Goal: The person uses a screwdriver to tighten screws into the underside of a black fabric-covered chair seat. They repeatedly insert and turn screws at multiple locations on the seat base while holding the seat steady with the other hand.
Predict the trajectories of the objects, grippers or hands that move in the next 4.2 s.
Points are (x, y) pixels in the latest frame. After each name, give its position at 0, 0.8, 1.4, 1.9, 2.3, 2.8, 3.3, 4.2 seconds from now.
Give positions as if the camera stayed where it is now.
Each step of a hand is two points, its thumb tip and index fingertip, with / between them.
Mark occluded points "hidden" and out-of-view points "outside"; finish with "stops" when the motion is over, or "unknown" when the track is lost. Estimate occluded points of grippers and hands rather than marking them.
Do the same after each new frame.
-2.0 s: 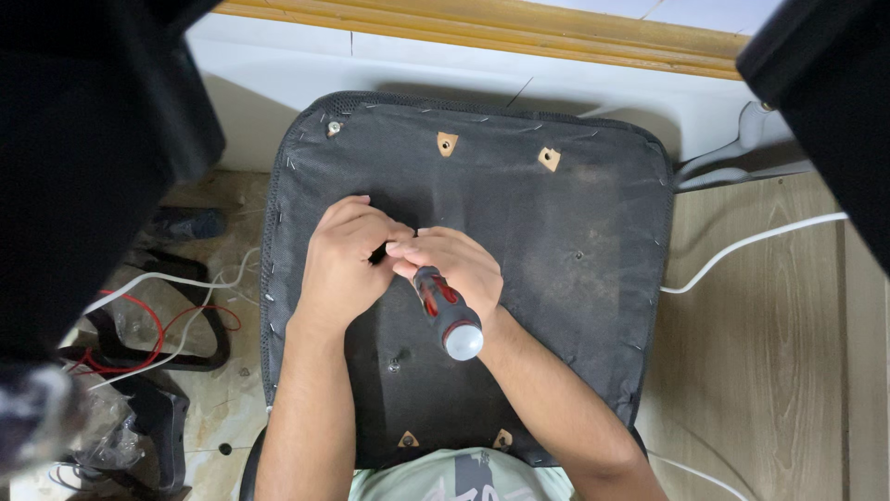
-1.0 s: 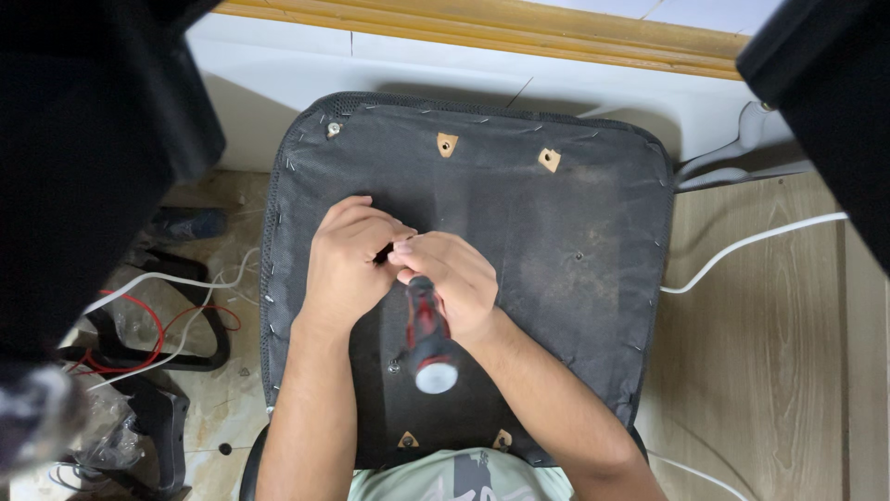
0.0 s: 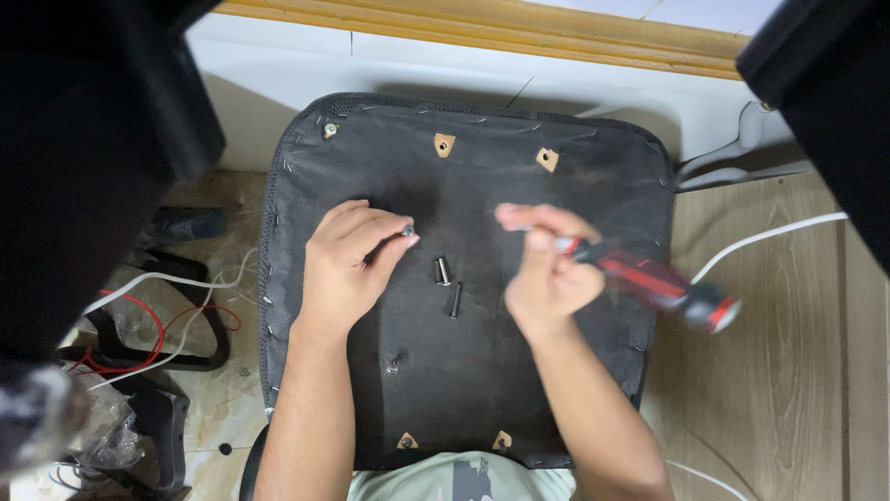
red and black screwdriver: (622, 267) (673, 194) (665, 181) (664, 182) (672, 184) (678, 188) (636, 213) (682, 230)
black fabric chair seat: (464, 280) (464, 280) (464, 280) (464, 280) (464, 280) (462, 279) (440, 282) (432, 283)
short dark screw: (409, 231) hidden hidden hidden hidden hidden hidden (372, 267)
left hand: (417, 236)/(406, 225) (464, 231)/(465, 207) (455, 287)/(451, 279) (460, 295)/(458, 277) (460, 277)/(468, 266) (442, 272)/(454, 253) (438, 264)/(439, 250) (565, 249)/(574, 229)
right hand: (538, 223)/(541, 209) (623, 191)/(642, 173) (621, 188)/(639, 175) (620, 190)/(638, 176) (630, 191)/(644, 179) (627, 205)/(641, 190) (584, 223)/(601, 209) (635, 226)/(656, 209)

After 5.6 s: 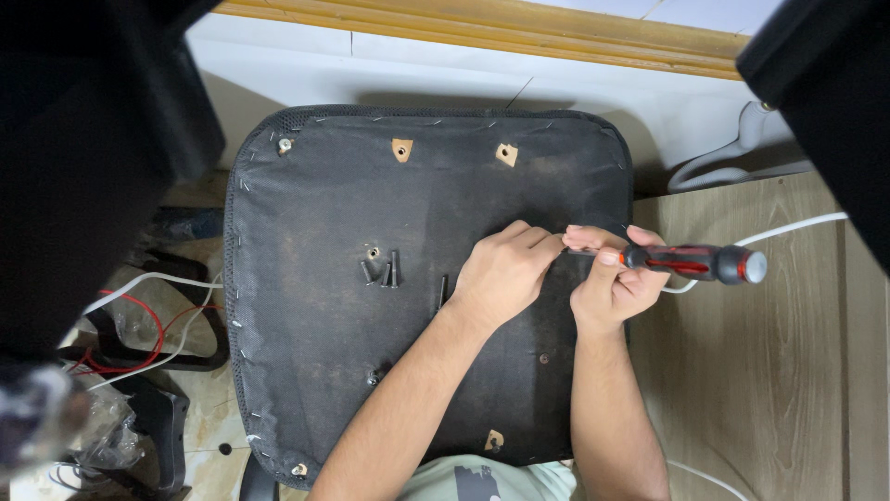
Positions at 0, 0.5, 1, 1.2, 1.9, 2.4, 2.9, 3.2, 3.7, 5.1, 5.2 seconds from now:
red and black screwdriver: (662, 259) (645, 253) (637, 243) (633, 244) (647, 260) (631, 239) (617, 269) (615, 255) (645, 254) (633, 266) (629, 265)
left hand: (545, 257)/(560, 243) (545, 255)/(559, 244) (544, 258)/(556, 247) (544, 258)/(557, 245) (546, 259)/(558, 246) (563, 253)/(557, 249) (553, 256)/(555, 251) (553, 259)/(555, 251) (561, 257)/(561, 249) stops
right hand: (609, 250)/(637, 232) (588, 241)/(615, 215) (585, 237)/(586, 235) (576, 238)/(580, 239) (583, 237)/(566, 220) (582, 236)/(569, 231) (558, 251)/(579, 249) (569, 248)/(571, 245) (584, 250)/(578, 239) (574, 252)/(581, 246) (569, 249)/(577, 245)

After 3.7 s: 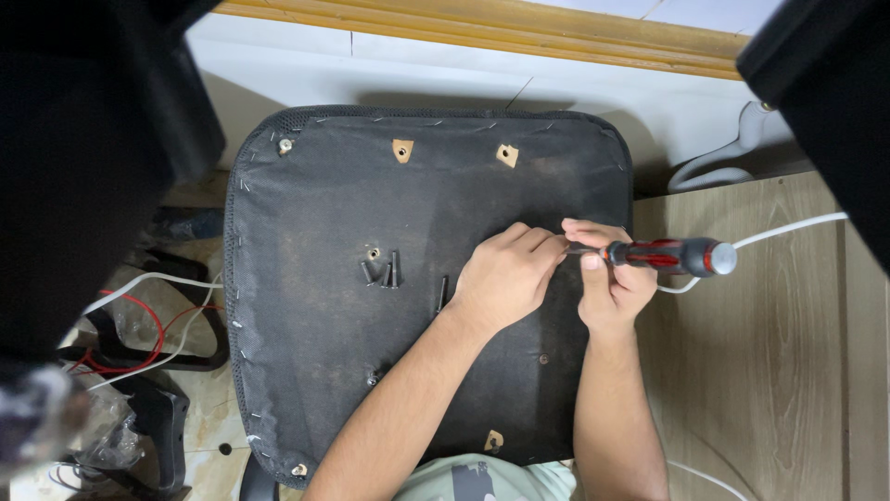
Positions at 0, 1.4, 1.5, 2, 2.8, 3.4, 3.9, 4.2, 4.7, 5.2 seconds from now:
red and black screwdriver: (645, 253) (633, 266) (629, 264) (619, 260) (633, 258) (622, 263) (620, 251) (623, 255) (630, 261) (630, 264)
right hand: (584, 250)/(578, 238) (574, 252)/(581, 246) (569, 249)/(577, 245) (565, 249)/(578, 245) (570, 245)/(578, 247) (568, 252)/(575, 246) stops

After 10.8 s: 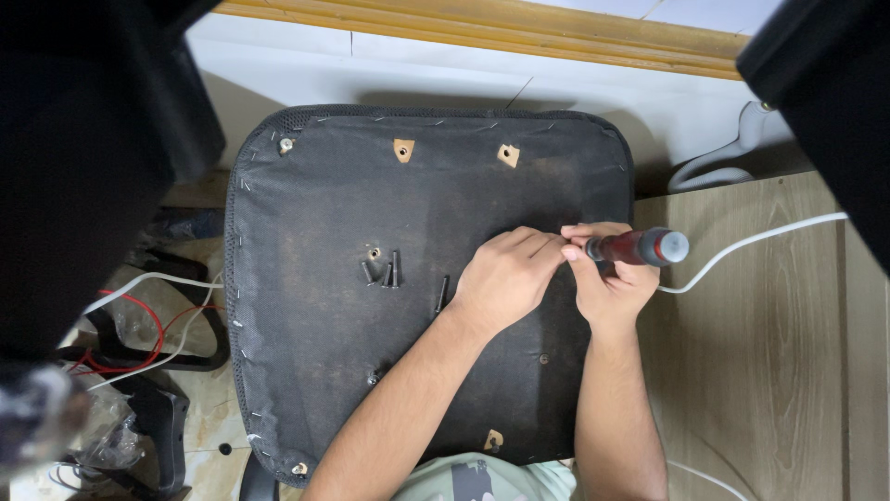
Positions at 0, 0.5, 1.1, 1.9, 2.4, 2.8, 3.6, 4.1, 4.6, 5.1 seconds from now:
right hand: (564, 244)/(578, 240) (567, 247)/(580, 247) (564, 248)/(576, 246) (572, 241)/(577, 237) (569, 244)/(582, 243) (570, 245)/(586, 241) (584, 257)/(596, 238) (591, 259)/(608, 231) stops

